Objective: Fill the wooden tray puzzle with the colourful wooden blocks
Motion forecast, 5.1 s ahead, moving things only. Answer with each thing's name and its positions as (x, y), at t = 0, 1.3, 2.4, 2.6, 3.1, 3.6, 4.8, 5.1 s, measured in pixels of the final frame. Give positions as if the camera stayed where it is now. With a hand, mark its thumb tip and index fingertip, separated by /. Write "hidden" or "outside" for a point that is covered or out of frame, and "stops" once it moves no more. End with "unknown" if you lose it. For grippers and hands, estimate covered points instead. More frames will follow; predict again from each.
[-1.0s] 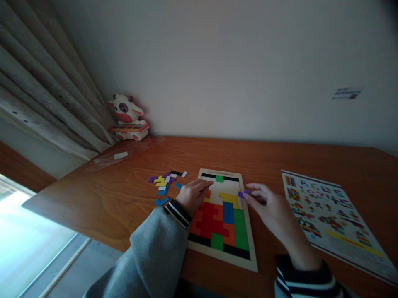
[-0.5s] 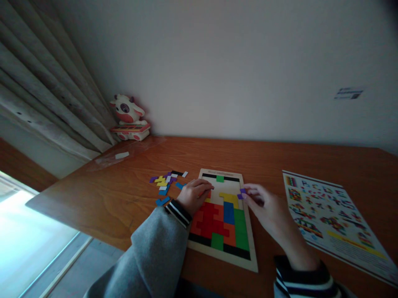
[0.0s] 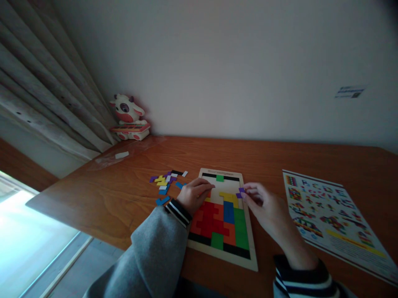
purple wooden block: (240, 193) (240, 194) (238, 198) (238, 196) (232, 196) (234, 193) stops
blue wooden block: (179, 185) (179, 185) (179, 185) (179, 185) (179, 185) (181, 187) (212, 194) (219, 200)
left hand: (211, 189)/(216, 188) (217, 201)/(223, 199) (216, 199)/(222, 197) (211, 193)/(216, 190) (208, 196)/(208, 190) (182, 187)/(184, 183) (216, 197)/(217, 193) (209, 207)/(220, 205)
right hand: (244, 193)/(243, 190) (243, 194)/(239, 188) (240, 199)/(230, 192) (239, 195)/(234, 191) (231, 198)/(229, 195) (236, 196)/(233, 194) stops

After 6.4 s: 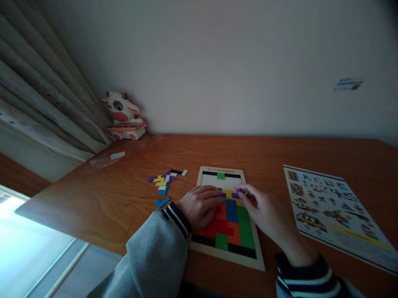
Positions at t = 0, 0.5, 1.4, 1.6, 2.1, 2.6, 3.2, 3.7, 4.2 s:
purple wooden block: (239, 191) (248, 191) (251, 196) (248, 197) (251, 194) (248, 196) (223, 191) (225, 190) (212, 180)
left hand: (214, 209)/(227, 203) (216, 211)/(229, 204) (216, 212)/(229, 205) (216, 212)/(229, 205) (218, 211)/(228, 205) (219, 211)/(229, 205) (226, 206)/(226, 191) (203, 192)/(208, 189) (203, 207)/(216, 199)
right hand: (241, 194)/(234, 191) (250, 200)/(233, 193) (250, 206)/(238, 202) (249, 208)/(233, 202) (253, 204)/(235, 189) (254, 204)/(233, 193) (232, 194)/(228, 185) (235, 191)/(230, 186) (223, 178)/(221, 174)

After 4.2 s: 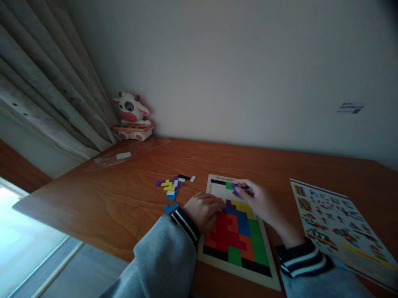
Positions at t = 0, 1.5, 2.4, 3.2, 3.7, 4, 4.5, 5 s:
purple wooden block: (236, 190) (192, 189) stops
yellow wooden block: (166, 183) (166, 183) hidden hidden (236, 188) (262, 175) (253, 190) (250, 193)
left hand: (214, 215)/(228, 209) (200, 190)/(196, 182) (173, 190)/(175, 185) (187, 186)/(190, 182) (223, 197)/(225, 195) (221, 194)/(224, 191) (231, 201)/(233, 198) (236, 209)/(238, 205)
right hand: (236, 188)/(232, 183) (231, 193)/(229, 192) (234, 192)/(231, 190) (235, 192)/(233, 188) (233, 194)/(231, 191) (265, 178)/(255, 183) (251, 191)/(250, 200) (247, 195)/(252, 206)

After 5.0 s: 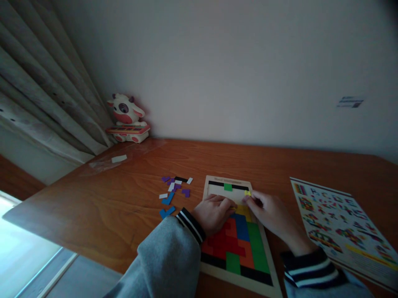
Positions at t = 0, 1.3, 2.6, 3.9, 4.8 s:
yellow wooden block: (248, 194) (259, 186) hidden hidden hidden
black straight wooden block: (181, 179) (184, 180) (226, 203) (256, 205) (252, 211)
left hand: (234, 212)/(236, 208) (188, 182)/(186, 178) (228, 215)/(232, 192) (228, 217)/(230, 200) (228, 218)/(230, 201)
right hand: (245, 197)/(250, 208) (254, 185)/(256, 181) (234, 201)/(226, 196) (255, 201)/(250, 193) (252, 204)/(248, 201)

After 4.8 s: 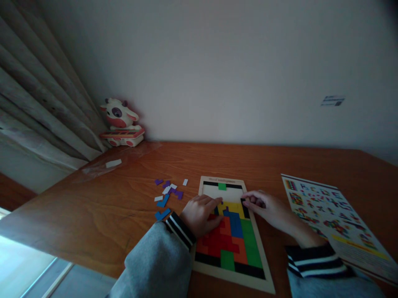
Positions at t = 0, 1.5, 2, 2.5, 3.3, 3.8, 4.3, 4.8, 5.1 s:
yellow wooden block: hidden (224, 196) (224, 198) (217, 199) stops
left hand: (222, 217)/(223, 200) (221, 199)/(219, 198) (207, 204)/(217, 201) (205, 207)/(215, 207) (207, 207)/(213, 210) (209, 210)/(218, 210) (184, 194)/(178, 190) (182, 197)/(186, 193) (190, 196)/(195, 193)
right hand: (245, 202)/(241, 199) (227, 200)/(223, 197) (228, 198)/(224, 197) (222, 198)/(216, 195) (222, 197)/(216, 196) (227, 197)/(221, 196) (234, 196)/(229, 195) stops

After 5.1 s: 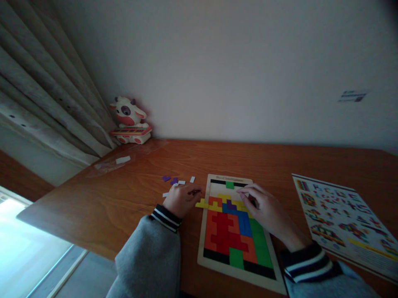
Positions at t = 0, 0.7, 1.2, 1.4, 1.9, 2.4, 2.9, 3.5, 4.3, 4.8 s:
purple wooden block: (195, 192) hidden hidden hidden hidden hidden hidden hidden (252, 183) (253, 187)
yellow wooden block: (202, 204) (213, 201) (222, 199) (224, 200) (239, 192) (249, 181) (240, 192) (236, 197) stops
left hand: (198, 193)/(202, 190) (197, 203)/(207, 201) (218, 205)/(221, 204) (223, 207)/(224, 204) (224, 206)/(225, 202) (217, 203)/(224, 201) (217, 203)/(224, 201) (217, 204)/(225, 201) (222, 203)/(225, 202) (220, 206)/(225, 204)
right hand: (242, 195)/(237, 194) (243, 194)/(238, 193) (232, 199)/(226, 194) (230, 202)/(224, 197) (238, 195)/(236, 196) (256, 184)/(253, 180) (244, 193)/(238, 189) (240, 193)/(235, 191) (256, 183)/(252, 179) (258, 185)/(252, 182)

